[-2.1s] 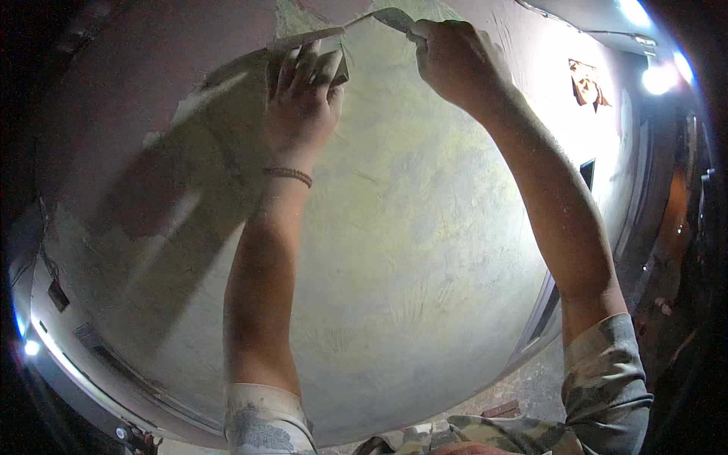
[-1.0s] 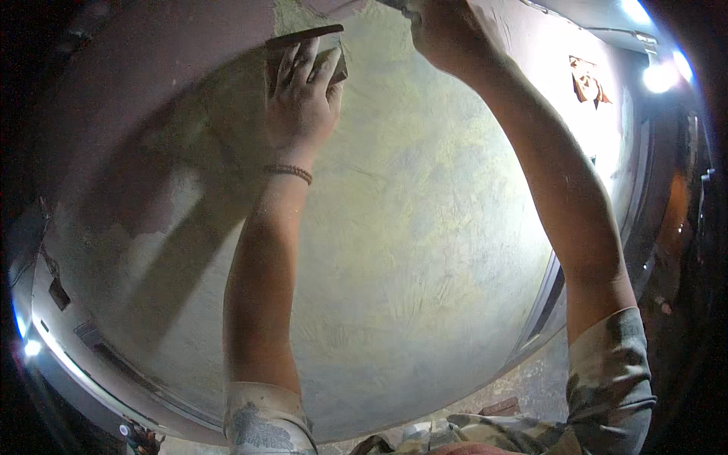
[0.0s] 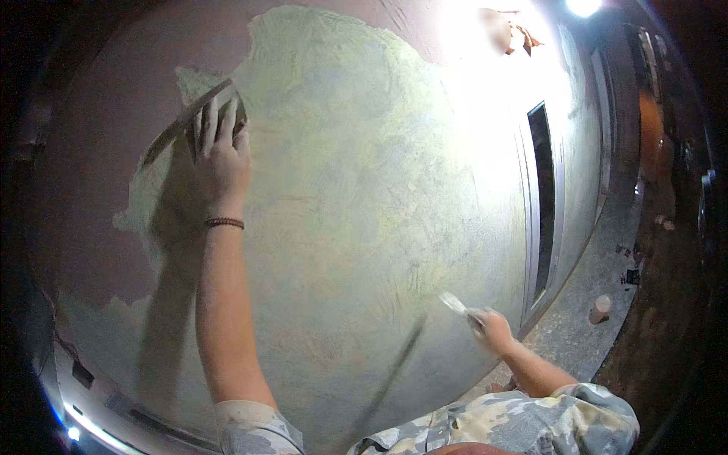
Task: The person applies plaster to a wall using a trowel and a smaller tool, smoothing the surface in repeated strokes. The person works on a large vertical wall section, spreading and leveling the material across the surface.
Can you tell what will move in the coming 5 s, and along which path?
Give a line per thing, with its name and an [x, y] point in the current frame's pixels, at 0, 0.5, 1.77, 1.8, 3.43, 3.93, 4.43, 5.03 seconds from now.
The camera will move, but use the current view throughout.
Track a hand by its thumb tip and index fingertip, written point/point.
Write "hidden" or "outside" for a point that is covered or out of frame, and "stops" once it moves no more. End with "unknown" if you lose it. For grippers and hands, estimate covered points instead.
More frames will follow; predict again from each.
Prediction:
metal putty knife: [463, 311] [523, 382] [415, 63] [416, 63] [524, 340] [506, 348] [413, 154] [272, 73]
reddish-brown sandpaper sheet: [216, 114] [234, 104] [230, 105] [231, 105] hidden hidden [241, 137] [243, 164]
left hand: [242, 127]/[234, 102] [260, 114]/[253, 89] [253, 120]/[250, 92] [252, 119]/[249, 92] unknown
right hand: [472, 326]/[468, 311] [523, 385]/[526, 383] [437, 74]/[426, 70] [438, 73]/[429, 70] [527, 349]/[526, 343] [508, 352]/[506, 348] [437, 182]/[422, 161] [283, 78]/[272, 67]

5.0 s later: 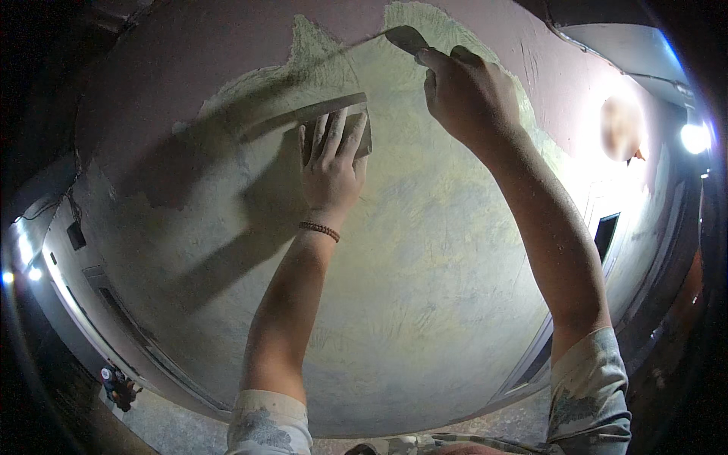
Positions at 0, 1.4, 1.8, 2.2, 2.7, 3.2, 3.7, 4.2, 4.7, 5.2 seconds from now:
metal putty knife: [419, 50] [382, 72] [370, 69] [375, 71] [352, 43] [398, 60] [385, 42] [396, 49] [373, 24] [396, 39]
reddish-brown sandpaper sheet: [336, 127] [341, 132] [341, 135] [343, 134] [345, 135] [340, 143] [330, 147] [332, 146] stops
left hand: [358, 150]/[363, 115] [367, 157]/[371, 117] [366, 158]/[373, 119] [368, 155]/[373, 118] [370, 159]/[375, 122] [363, 167]/[367, 131] [351, 172]/[355, 134] [355, 173]/[357, 133] stops
right hand: [429, 61]/[420, 44] [400, 94]/[388, 75] [386, 89]/[373, 68] [390, 86]/[381, 68] [383, 67]/[374, 51] [419, 76]/[407, 58] [414, 67]/[401, 50] [415, 61]/[404, 45] [403, 46]/[393, 31] [419, 54]/[409, 37]

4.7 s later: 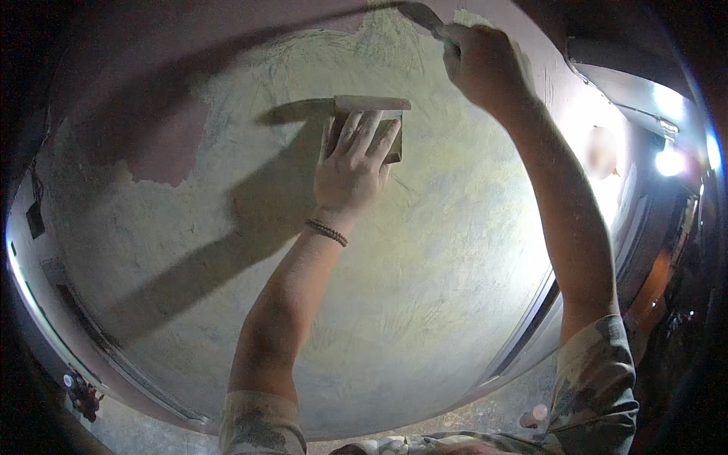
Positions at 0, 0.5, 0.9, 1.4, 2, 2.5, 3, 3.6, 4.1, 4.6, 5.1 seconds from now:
metal putty knife: [435, 26] [449, 44] [446, 48] [419, 64] [398, 36] [405, 40] [449, 96] [476, 200] [258, 105] [256, 111] [234, 104]
reddish-brown sandpaper sheet: [366, 130] [367, 130] [365, 130] [365, 128] [369, 129] [370, 130] [345, 133] [202, 160] [199, 160] stops
left hand: [384, 158]/[397, 122] [384, 158]/[398, 122] [385, 157]/[397, 122] [384, 156]/[398, 120] [388, 157]/[403, 121] [389, 158]/[403, 122] [364, 159]/[369, 128] [229, 158]/[209, 142] [227, 156]/[208, 145] [224, 156]/[202, 138] [225, 159]/[204, 135]
right hand: [458, 52]/[449, 37] [468, 62]/[460, 45] [467, 71]/[458, 53] [439, 95]/[427, 74] [421, 62]/[412, 45] [424, 50]/[415, 37] [467, 117]/[457, 103] [492, 224]/[485, 208] [299, 127]/[283, 106] [275, 125]/[258, 106] [268, 119]/[251, 99]

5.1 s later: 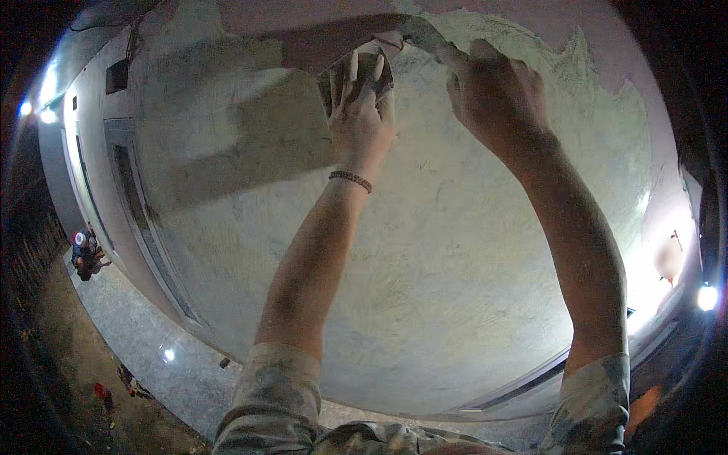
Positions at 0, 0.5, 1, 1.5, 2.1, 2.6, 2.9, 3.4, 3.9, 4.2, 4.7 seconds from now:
metal putty knife: [439, 49] [431, 48] [432, 41] [415, 24] [429, 61] [438, 85] [427, 62] [438, 73] [461, 89] [444, 95] [436, 72]
reddish-brown sandpaper sheet: [356, 75] [351, 76] [350, 75] [351, 74] [351, 76] [354, 98] [357, 100] [355, 100] [365, 100] [357, 95] [358, 88]
left hand: [387, 92]/[374, 60] [382, 96]/[371, 69] [381, 89]/[372, 59] [383, 91]/[372, 65] [382, 96]/[372, 67] [387, 115]/[374, 83] [390, 118]/[380, 87] [385, 119]/[374, 87] [394, 117]/[382, 88] [388, 115]/[375, 89] [390, 108]/[379, 79]
right hand: [467, 80]/[457, 55] [456, 76]/[443, 49] [446, 56]/[440, 37] [447, 55]/[441, 35] [454, 97]/[442, 71] [452, 106]/[450, 82] [451, 96]/[446, 71] [450, 93]/[437, 63] [476, 117]/[459, 84] [464, 133]/[459, 106] [462, 114]/[453, 87]

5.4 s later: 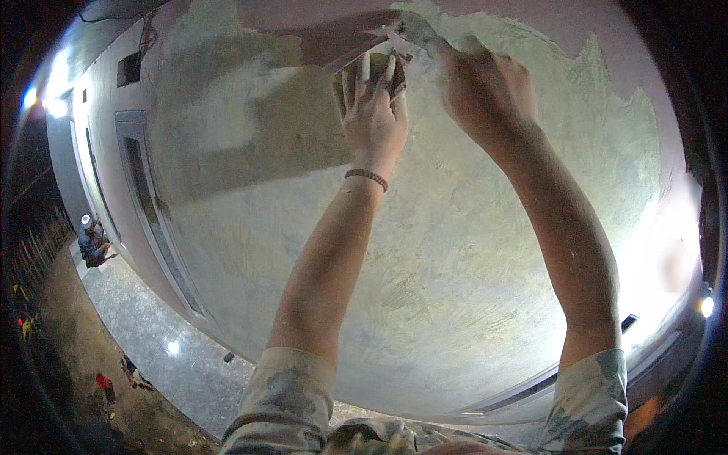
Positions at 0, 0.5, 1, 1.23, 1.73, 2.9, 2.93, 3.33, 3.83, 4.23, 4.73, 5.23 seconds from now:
metal putty knife: [433, 43] [402, 19] [504, 334] [462, 396] hidden [428, 370] [425, 371] [404, 346] [429, 382] [451, 355] [450, 208] [440, 211]
reddish-brown sandpaper sheet: [369, 73] [357, 70] [386, 53] [461, 219] [477, 80] [422, 398] [421, 397] [430, 381] [450, 408] [482, 389] [614, 245] [561, 228]
left hand: [398, 90]/[389, 61] [386, 85]/[371, 64] [421, 74]/[403, 55] [457, 247]/[475, 223] [492, 111]/[487, 74] [420, 381]/[422, 384] [418, 381]/[423, 383] [413, 358]/[416, 356] [434, 401]/[430, 398] [466, 374]/[455, 372] [468, 227]/[447, 229] [453, 224]/[439, 237]
right hand: [456, 80]/[451, 58] [428, 54]/[418, 34] [501, 351]/[506, 338] [462, 409]/[465, 399] outside [437, 396]/[435, 394] [436, 394]/[434, 393] [450, 379]/[443, 377] [455, 405]/[458, 405] [494, 391]/[484, 379] [599, 253]/[610, 238] [548, 243]/[555, 218]

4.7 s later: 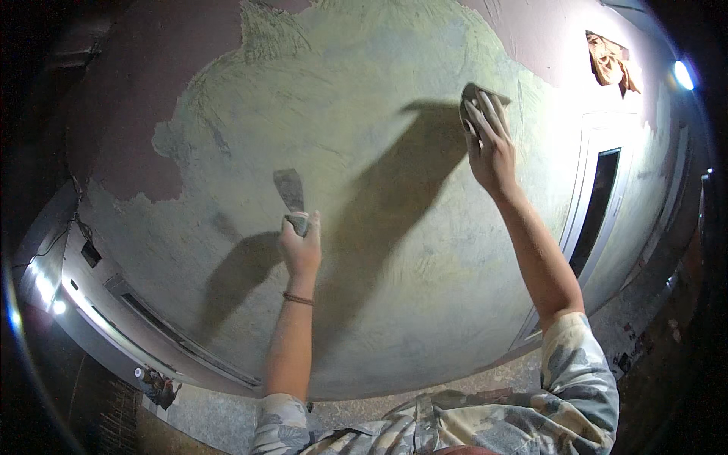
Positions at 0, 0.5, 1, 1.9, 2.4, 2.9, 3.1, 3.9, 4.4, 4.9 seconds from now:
metal putty knife: [296, 212] [285, 221] [287, 222] [290, 225] [299, 222] [328, 305] [327, 339] [331, 356] [306, 302] [311, 213]
reddish-brown sandpaper sheet: [483, 110] [399, 148] [358, 139] [328, 36] [285, 83] [284, 225] [264, 120] [294, 242] [374, 216] [454, 158]
left hand: [318, 214]/[309, 225] [304, 221]/[301, 237] [305, 224]/[305, 236] [310, 225]/[306, 234] [315, 224]/[316, 230] [340, 302]/[341, 311] [338, 334]/[340, 342] [343, 356]/[347, 365] [318, 304]/[319, 309] [319, 219]/[293, 207]
right hand: [473, 132]/[471, 109] [398, 171]/[382, 147] [367, 157]/[346, 134] [328, 74]/[321, 64] [287, 99]/[257, 84] [288, 224]/[263, 219] [274, 170]/[248, 158] [300, 248]/[279, 237] [369, 238]/[353, 222] [418, 198]/[418, 177]

